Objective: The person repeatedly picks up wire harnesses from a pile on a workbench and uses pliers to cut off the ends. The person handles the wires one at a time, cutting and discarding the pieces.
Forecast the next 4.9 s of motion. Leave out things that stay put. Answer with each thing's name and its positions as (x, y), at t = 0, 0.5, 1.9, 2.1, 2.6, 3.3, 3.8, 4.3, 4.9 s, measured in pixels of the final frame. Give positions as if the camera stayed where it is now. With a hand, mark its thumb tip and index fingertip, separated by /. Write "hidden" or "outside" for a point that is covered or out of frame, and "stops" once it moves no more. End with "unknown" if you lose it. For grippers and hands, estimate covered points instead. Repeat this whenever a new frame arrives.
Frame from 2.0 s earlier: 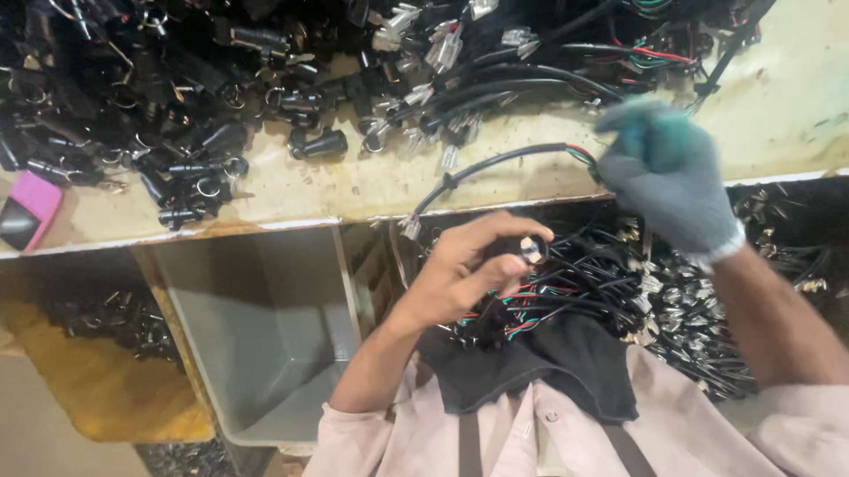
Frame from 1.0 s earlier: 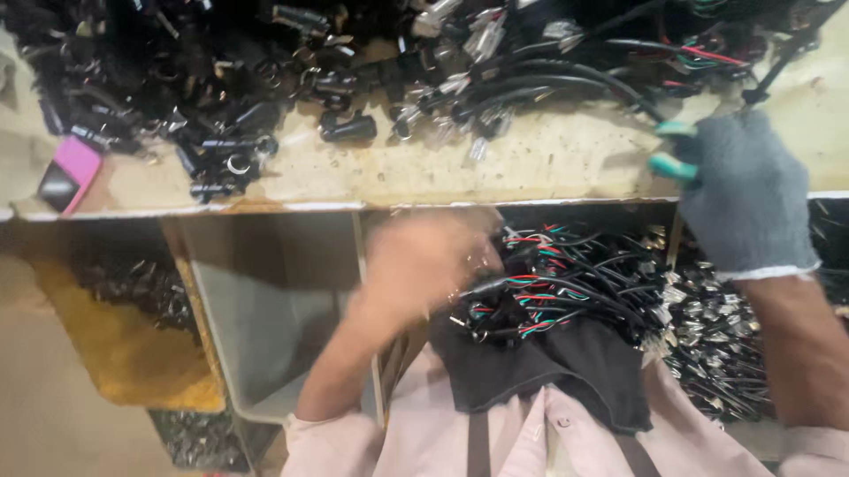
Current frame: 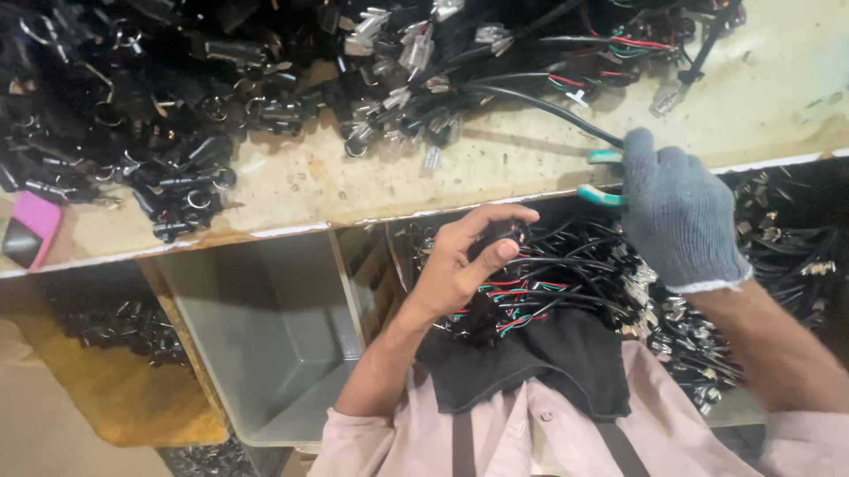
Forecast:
teal-handled pliers: (610, 179) (609, 248) (617, 141) (729, 124) (574, 249) (581, 107) (643, 168) (796, 242) (719, 164)
black wire harness: (550, 109) (521, 136) hidden hidden hidden hidden hidden hidden hidden
black ignition switch: (499, 237) (523, 252) hidden hidden hidden hidden hidden hidden hidden
black wire harness: hidden hidden (520, 101) (536, 112) (435, 182) hidden hidden hidden hidden
black ignition switch: hidden hidden (396, 155) (350, 166) (495, 261) hidden hidden hidden hidden
black wire harness: hidden hidden hidden hidden hidden (527, 106) (525, 124) (437, 175) (488, 178)
black ignition switch: hidden hidden hidden hidden hidden hidden (458, 226) (490, 254) (537, 279)
left hand: (515, 246)/(525, 218) (538, 265)/(534, 231) (409, 175)/(399, 134) (372, 170)/(348, 138) (510, 265)/(505, 234) (449, 254)/(454, 221) (441, 216)/(453, 185) (521, 265)/(520, 235) (542, 295)/(556, 244)
right hand: (624, 172)/(637, 149) (563, 248)/(559, 236) (605, 145)/(615, 102) (633, 148)/(646, 124) (534, 280)/(520, 261) (582, 129)/(602, 109) (567, 177)/(571, 169) (586, 241)/(590, 233) (576, 206)/(592, 196)

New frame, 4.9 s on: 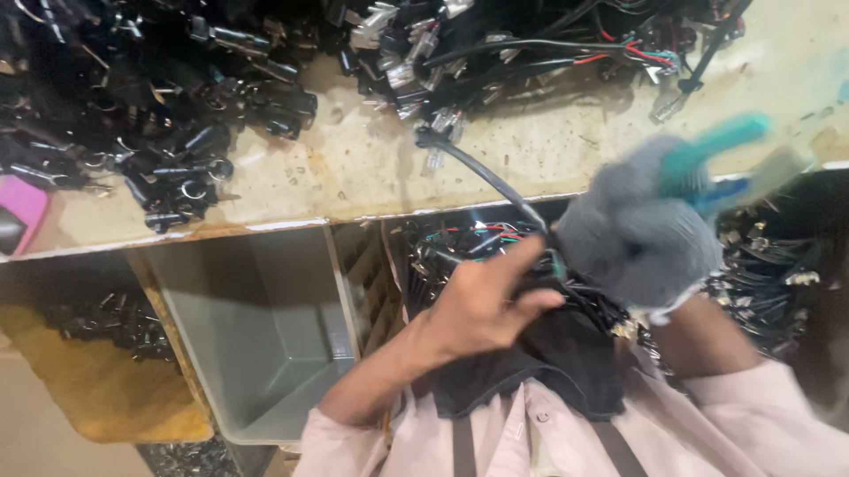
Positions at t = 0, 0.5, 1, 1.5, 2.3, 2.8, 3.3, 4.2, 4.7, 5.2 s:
teal-handled pliers: (716, 172) (517, 172) (580, 182) (662, 150) (768, 258) (749, 215) (588, 208) (567, 198) (565, 177) (576, 261)
black wire harness: hidden (480, 129) (478, 146) (524, 136) (465, 322) (472, 336) (439, 211) hidden hidden hidden
black ignition switch: hidden hidden (352, 95) (499, 239) (510, 270) (511, 287) (526, 160) hidden hidden hidden
black wire harness: hidden hidden hidden hidden hidden hidden hidden (477, 159) (482, 156) (456, 248)
black ignition switch: hidden hidden hidden hidden hidden hidden hidden (425, 211) (470, 239) (494, 252)
left hand: (538, 297)/(554, 247) (382, 68)/(360, 47) (378, 97)/(346, 62) (512, 257)/(523, 219) (522, 275)/(533, 242) (524, 298)/(522, 260) (532, 172)/(545, 156) (428, 195)/(448, 196) (471, 232)/(486, 223) (513, 250)/(519, 227)
right hand: (576, 209)/(591, 201) (528, 149)/(530, 129) (594, 185)/(591, 166) (582, 185)/(591, 171) (600, 235)/(605, 226) (563, 221)/(570, 208) (577, 186)/(585, 175) (577, 176)/(577, 154) (577, 173)/(588, 155) (547, 251)/(549, 239)

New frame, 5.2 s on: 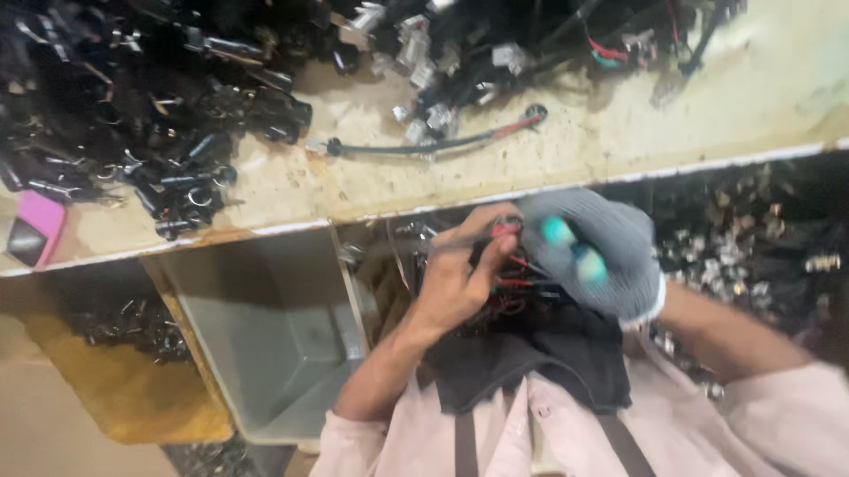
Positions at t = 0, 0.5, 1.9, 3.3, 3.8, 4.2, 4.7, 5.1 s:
teal-handled pliers: (573, 252) (579, 138) (624, 264) (765, 217) (597, 110) (639, 147) (587, 169) (578, 187)
black wire harness: (435, 147) (435, 147) (487, 137) hidden hidden hidden hidden hidden
black wire harness: (454, 242) (558, 243) hidden hidden hidden hidden hidden hidden
black wire harness: hidden hidden hidden (508, 128) (571, 261) (566, 267) stops
black ignition switch: hidden hidden hidden (534, 281) (505, 339) (508, 325) stops
black wire harness: hidden hidden hidden hidden hidden (585, 42) (572, 63) (588, 68)
black ignition switch: hidden hidden hidden hidden hidden hidden (287, 110) (299, 142)
left hand: (512, 243)/(517, 220) (492, 312)/(503, 251) (486, 270)/(502, 216) (558, 296)/(549, 242) (472, 358)/(497, 338) (240, 139)/(176, 124) (313, 146)/(310, 111) (290, 160)/(290, 132)
right hand: (544, 243)/(546, 230) (554, 152)/(545, 123) (555, 257)/(547, 229) (647, 255)/(641, 243) (576, 123)/(584, 95) (606, 132)/(628, 115) (552, 167)/(578, 145) (581, 187)/(588, 160)

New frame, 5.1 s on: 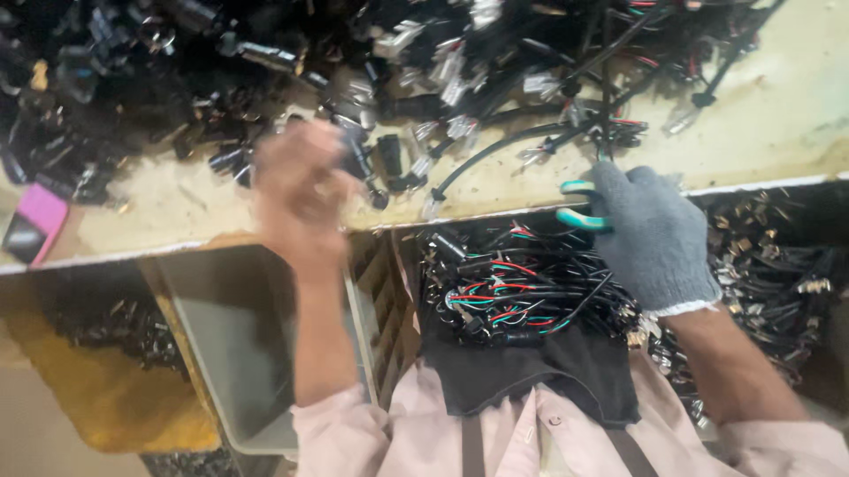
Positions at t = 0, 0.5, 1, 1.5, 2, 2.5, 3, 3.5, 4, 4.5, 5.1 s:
teal-handled pliers: (589, 205) (771, 170) (566, 320) (677, 189) (620, 79) (587, 242) (639, 257) (796, 264) (591, 168) (600, 96) (615, 71)
black wire harness: (606, 93) (657, 95) (568, 127) (570, 147) (591, 238) (601, 326) hidden hidden hidden hidden hidden
black ignition switch: (332, 152) (564, 402) (511, 267) (511, 277) (610, 376) (494, 331) hidden hidden hidden hidden hidden
black wire harness: (501, 143) (501, 143) (501, 143) (501, 143) (501, 143) (477, 159) (492, 192) (489, 257) (599, 317) stops
black ignition switch: hidden hidden hidden hidden hidden (404, 110) (506, 271) (551, 298) (518, 333) stops
bunch of wire harnesses: hidden hidden hidden hidden hidden hidden hidden hidden (558, 50) (527, 43) (539, 59)
black ignition switch: hidden hidden hidden hidden hidden hidden hidden hidden (383, 151) (365, 175) (467, 210)
left hand: (315, 169)/(317, 141) (543, 431)/(575, 410) (523, 266)/(530, 240) (525, 286)/(522, 257) (558, 358)/(613, 308) (416, 130)/(421, 87) (530, 266)/(548, 242) (568, 307)/(570, 262) (411, 162)/(366, 127) (376, 163)/(349, 127) (464, 225)/(467, 202)
right hand: (591, 206)/(600, 180) (651, 192)/(669, 188) (547, 285)/(538, 271) (619, 237)/(625, 230) (647, 56)/(632, 65) (579, 211)/(589, 180) (578, 220)/(575, 207) (659, 260)/(672, 262) (599, 117)/(599, 110) (635, 37)/outside (620, 80)/(633, 43)

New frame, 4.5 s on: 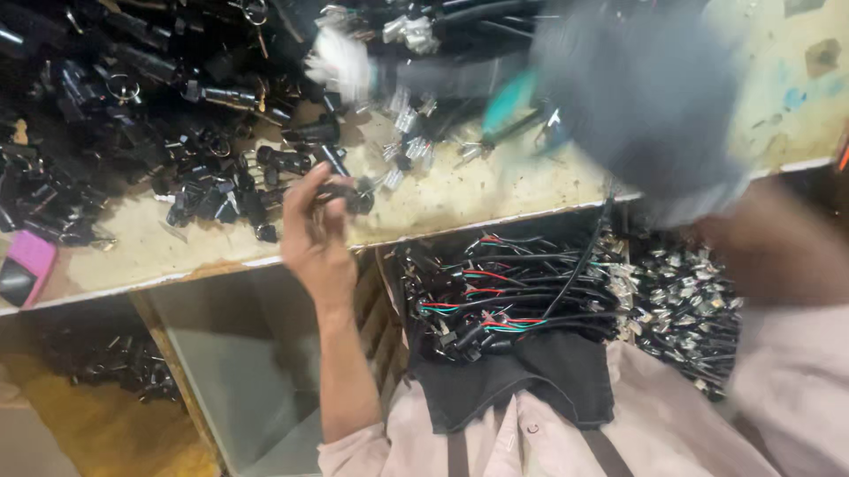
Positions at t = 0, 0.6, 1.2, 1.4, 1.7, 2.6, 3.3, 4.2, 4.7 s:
teal-handled pliers: (528, 117) (551, 90) (608, 152) (519, 300) (737, 242) (557, 193) (535, 227) (588, 275) (673, 180)
bunch of wire harnesses: (458, 73) (480, 83) (474, 102) stops
black wire harness: hidden (429, 163) (446, 170) (417, 200) (410, 201) (439, 148) (426, 202) (417, 215) (413, 211)
black ignition switch: (332, 201) (434, 227) (470, 243) (479, 252) (489, 264) (504, 191) (522, 152) (522, 152) hidden
black wire harness: hidden (455, 169) (438, 160) (429, 168) (425, 182) (435, 170) (452, 178) (435, 180) (444, 172)
black ignition switch: hidden hidden hidden hidden hidden hidden (320, 170) (487, 254) (491, 259)
left hand: (335, 190)/(309, 158) (426, 242)/(429, 220) (477, 250)/(489, 226) (507, 250)/(503, 225) (505, 264)/(502, 237) (516, 202)/(509, 167) (340, 177)/(303, 170) (503, 263)/(499, 243) (489, 269)/(496, 202)
right hand: (552, 61)/(548, 29) (558, 97)/(562, 64) (554, 173)/(572, 188) (513, 284)/(509, 256) (577, 239)/(574, 238) (540, 168)/(549, 162) (549, 222)/(541, 202) (537, 257)/(541, 256) (565, 240)/(575, 200)

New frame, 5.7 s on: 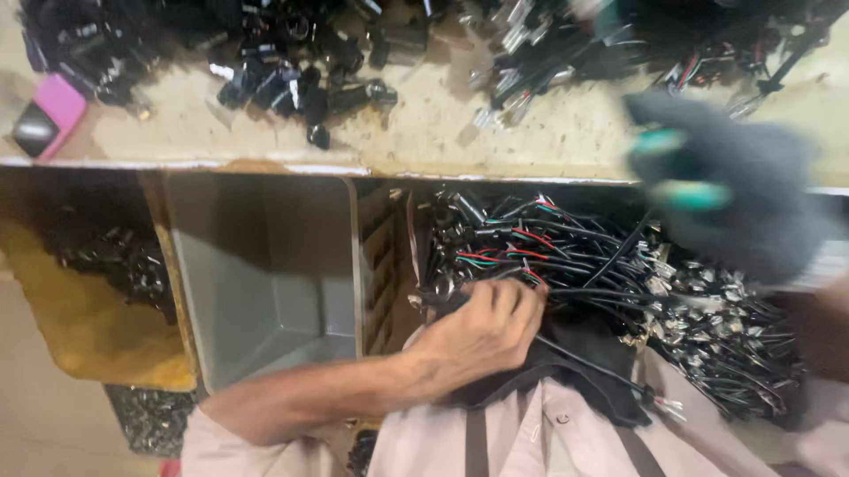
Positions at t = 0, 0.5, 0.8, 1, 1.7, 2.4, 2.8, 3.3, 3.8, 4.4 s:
teal-handled pliers: (679, 170) (714, 96) (655, 136) (639, 156) (651, 218) (719, 11) (609, 207) (565, 296) outside (560, 177)
black wire harness: (590, 364) (609, 329) (609, 329) (609, 329) hidden hidden hidden hidden hidden hidden
black ignition switch: (458, 305) (513, 310) (513, 310) (513, 310) hidden hidden hidden hidden hidden hidden
black wire harness: hidden (585, 91) (578, 95) (601, 104) (524, 106) hidden hidden hidden hidden hidden
black ignition switch: (348, 98) (354, 98) (433, 132) (561, 178) (553, 213) hidden hidden hidden hidden hidden
black wire harness: hidden hidden hidden hidden hidden hidden (562, 94) (467, 147) (500, 200) hidden
black ignition switch: hidden hidden hidden hidden (402, 42) (402, 42) (484, 163) (541, 223) (563, 259) hidden
left hand: (512, 322)/(540, 282) (334, 114)/(329, 81) (453, 151)/(437, 105) (558, 191)/(572, 170) (558, 223)/(564, 188) (473, 192)/(490, 144) (497, 183)/(482, 134) (573, 230)/(585, 199) (595, 269)/(610, 214) (357, 81)/(318, 19)
right hand: (606, 171)/(600, 109) (654, 100)/(678, 53) (654, 153)/(664, 118) (660, 155)/(672, 149) (606, 212)/(614, 195) (705, 28)/(712, 3) (627, 192)/(627, 173) (576, 270)/(575, 243) (664, 235)/(659, 225) (590, 158)/(591, 147)

